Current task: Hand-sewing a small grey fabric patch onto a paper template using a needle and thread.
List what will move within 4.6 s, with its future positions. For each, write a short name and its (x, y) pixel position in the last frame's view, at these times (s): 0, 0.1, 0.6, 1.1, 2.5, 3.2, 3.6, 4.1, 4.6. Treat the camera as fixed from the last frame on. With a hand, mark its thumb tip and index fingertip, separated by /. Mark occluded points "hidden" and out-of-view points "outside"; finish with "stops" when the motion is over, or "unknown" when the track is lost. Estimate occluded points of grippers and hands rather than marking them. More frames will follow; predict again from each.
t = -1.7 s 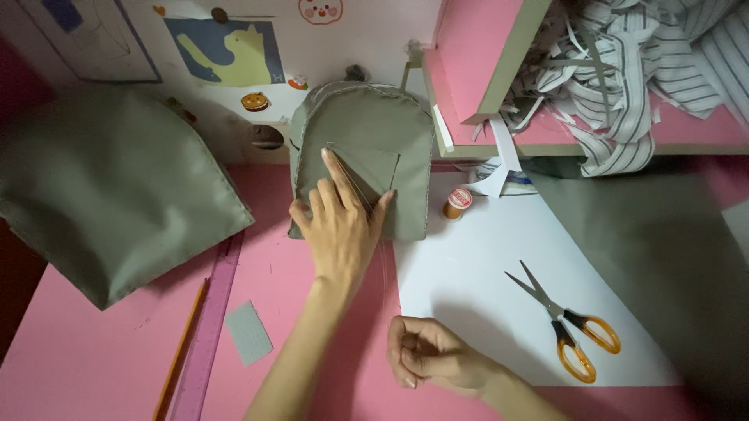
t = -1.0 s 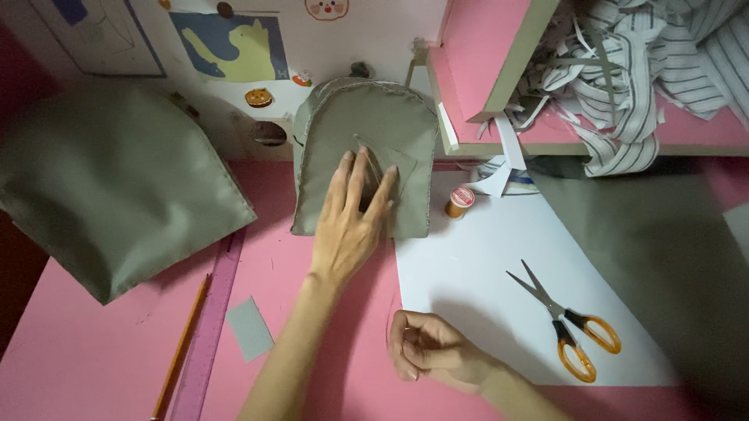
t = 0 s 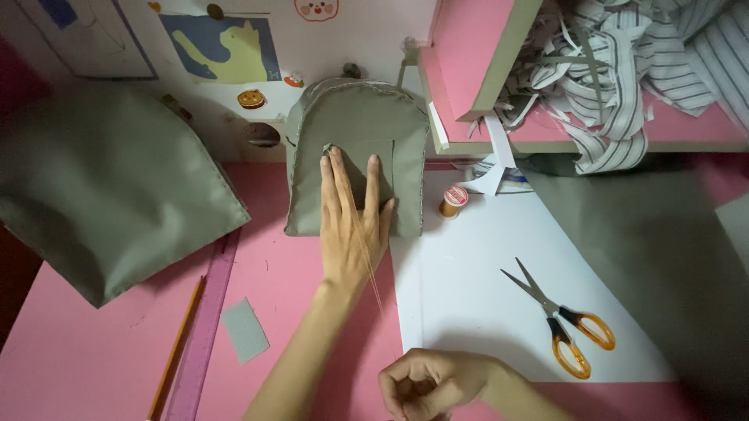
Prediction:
grey-green rectangular fabric patch: (359, 170) (360, 170) (358, 171) (360, 172) (367, 179) (379, 245) (349, 180) (372, 177) (359, 182)
sewing needle with orange thread: hidden hidden hidden hidden hidden hidden hidden (579, 243) (559, 242)
left hand: (392, 199)/(373, 158) (390, 199)/(374, 160) (399, 208)/(377, 162) (393, 206)/(377, 162) (333, 184)/(320, 158) (349, 232)/(359, 194) (328, 217)/(317, 218) (357, 200)/(338, 199) (349, 207)/(331, 204)
right hand: (406, 416)/(406, 416) (404, 419)/(406, 416) (404, 418)/(401, 415) (401, 419)/(404, 419) (452, 411)/(451, 396) (681, 256)/(711, 246) (617, 269)/(642, 236) (570, 248)/(570, 251) (552, 245)/(550, 254)

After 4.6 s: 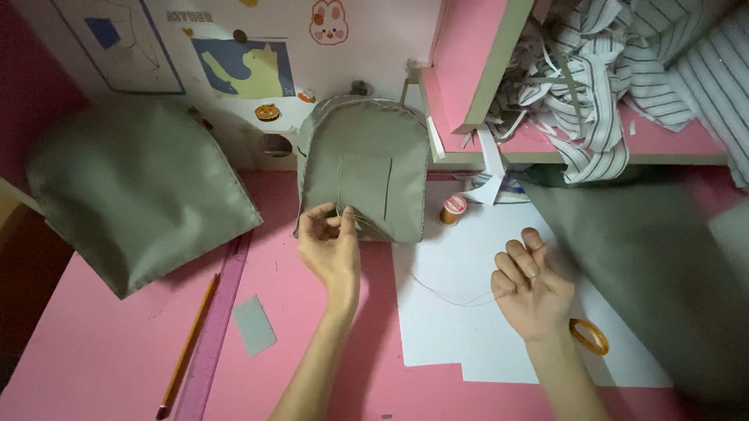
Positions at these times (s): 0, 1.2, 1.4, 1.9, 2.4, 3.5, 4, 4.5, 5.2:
grey-green rectangular fabric patch: (364, 187) (372, 186) (365, 176) (374, 176) (397, 237) (424, 274) (422, 289) (413, 278) (417, 288)
sewing needle with orange thread: (548, 243) hidden hidden hidden hidden (464, 279) (448, 312) (445, 316) (444, 305)
left hand: (354, 210)/(338, 207) (351, 207)/(348, 204) (349, 202)/(344, 199) (346, 199)/(337, 182) (372, 213)/(367, 198) (425, 279)/(432, 270) (423, 303)/(432, 305) (427, 299)/(428, 310) (419, 301)/(430, 306)
right hand: (541, 246)/(539, 255) (533, 245)/(533, 253) (533, 246)/(532, 253) (522, 247)/(524, 254) (505, 249)/(500, 248) (487, 275)/(481, 279) (476, 290)/(459, 302) (463, 294)/(456, 311) (470, 282)/(452, 299)

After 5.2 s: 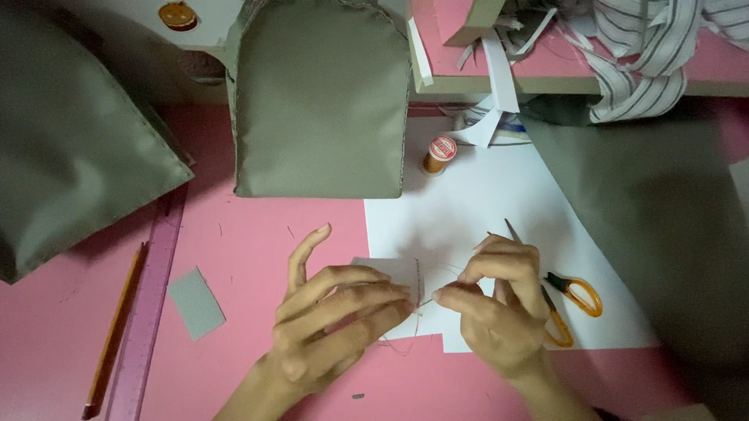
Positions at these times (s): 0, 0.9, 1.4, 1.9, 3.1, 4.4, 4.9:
grey-green rectangular fabric patch: (389, 289) (382, 344) (377, 345) (369, 340) (350, 286) (360, 306) (366, 305)
sewing needle with orange thread: (426, 302) (419, 297) (415, 287) (407, 280) (370, 242) (387, 262) (406, 251)
left hand: (390, 311)/(407, 311) (408, 310)/(409, 303) (406, 297)/(406, 291) (398, 289)/(398, 280) (358, 258)/(355, 246) (381, 263)/(378, 255) (378, 265)/(383, 259)
right hand: (462, 270)/(437, 294) (427, 284)/(424, 293) (408, 301)/(413, 294) (411, 287)/(409, 286) (367, 325)/(400, 250) (397, 270)/(385, 262) (413, 260)/(408, 246)

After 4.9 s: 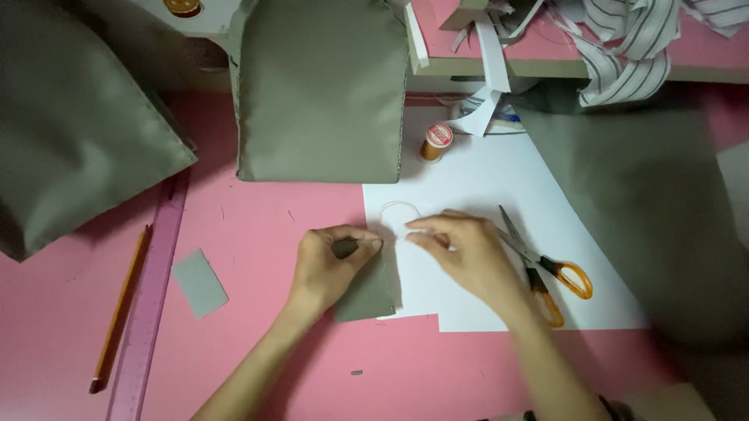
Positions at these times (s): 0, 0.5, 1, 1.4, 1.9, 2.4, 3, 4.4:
grey-green rectangular fabric patch: (365, 284) (369, 283) (374, 293) (368, 288) (360, 281) (365, 289) (378, 297) (324, 376)
sewing needle with orange thread: (404, 232) (411, 241) (421, 222) (391, 223) (406, 229) (390, 233) (402, 230) hidden
left hand: (377, 246)/(382, 241) (377, 239)/(378, 231) (390, 255)/(393, 245) (389, 249)/(387, 245) (374, 237)/(374, 232) (385, 247)/(382, 242) (390, 256)/(388, 252) (373, 362)/(381, 357)
right hand: (410, 239)/(406, 226) (421, 245)/(418, 243) (429, 224)/(432, 222) (402, 233)/(401, 219) (414, 234)/(407, 234) (395, 239)/(394, 227) (407, 228)/(407, 235) (631, 169)/(634, 171)

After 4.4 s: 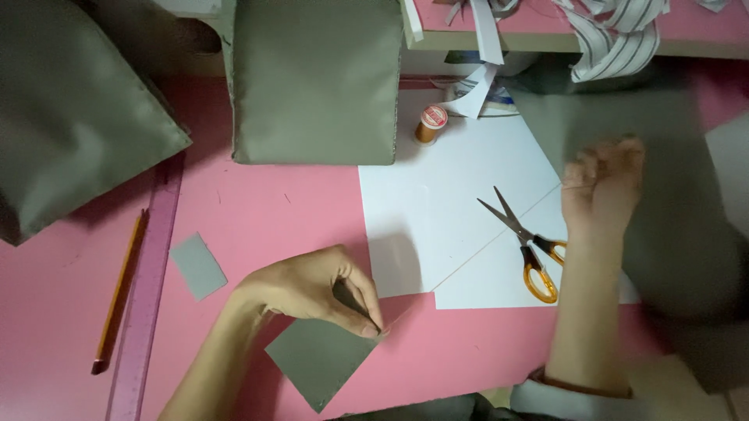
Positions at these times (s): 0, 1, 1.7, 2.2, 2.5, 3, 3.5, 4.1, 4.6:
grey-green rectangular fabric patch: (324, 352) (320, 350) (350, 242) (353, 244) (359, 239) (354, 240) (365, 250) (368, 244) (363, 244)
left hand: (372, 337)/(380, 333) (369, 339)/(374, 319) (377, 214)/(371, 199) (378, 216)/(370, 203) (377, 219)/(380, 209) (372, 227)/(384, 223) (386, 219)/(377, 208) (381, 230)/(387, 222) (384, 231)/(390, 221)
right hand: (623, 148)/(626, 150) (675, 158)/(673, 167) (396, 228)/(397, 222) (395, 230)/(391, 224) (399, 233)/(393, 226) (400, 234)/(395, 235) (402, 234)/(396, 233) (404, 233)/(397, 234) (404, 226)/(400, 225)

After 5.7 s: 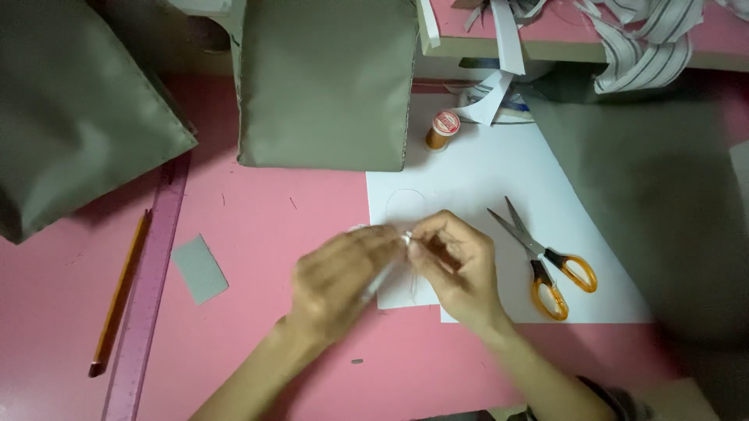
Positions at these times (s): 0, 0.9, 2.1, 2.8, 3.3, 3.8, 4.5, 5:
grey-green rectangular fabric patch: (377, 275) (353, 237) (371, 273) (380, 276) (374, 280) (364, 299) (347, 322) (347, 344)
sewing needle with orange thread: (406, 237) hidden (406, 227) (417, 229) (413, 236) (505, 197) (624, 145) (714, 95)
left hand: (388, 255)/(402, 253) (377, 224)/(384, 209) (404, 250)/(404, 232) (404, 257)/(405, 240) (400, 263)/(390, 229) (401, 283)/(395, 254) (395, 313)/(401, 300) (400, 339)/(413, 321)
right hand: (412, 244)/(410, 246) (401, 252)/(391, 264) (467, 184)/(461, 175) (422, 218)/(424, 226) (411, 229)/(418, 230) (507, 165)/(510, 176) (621, 143)/(624, 157) (691, 93)/(719, 98)

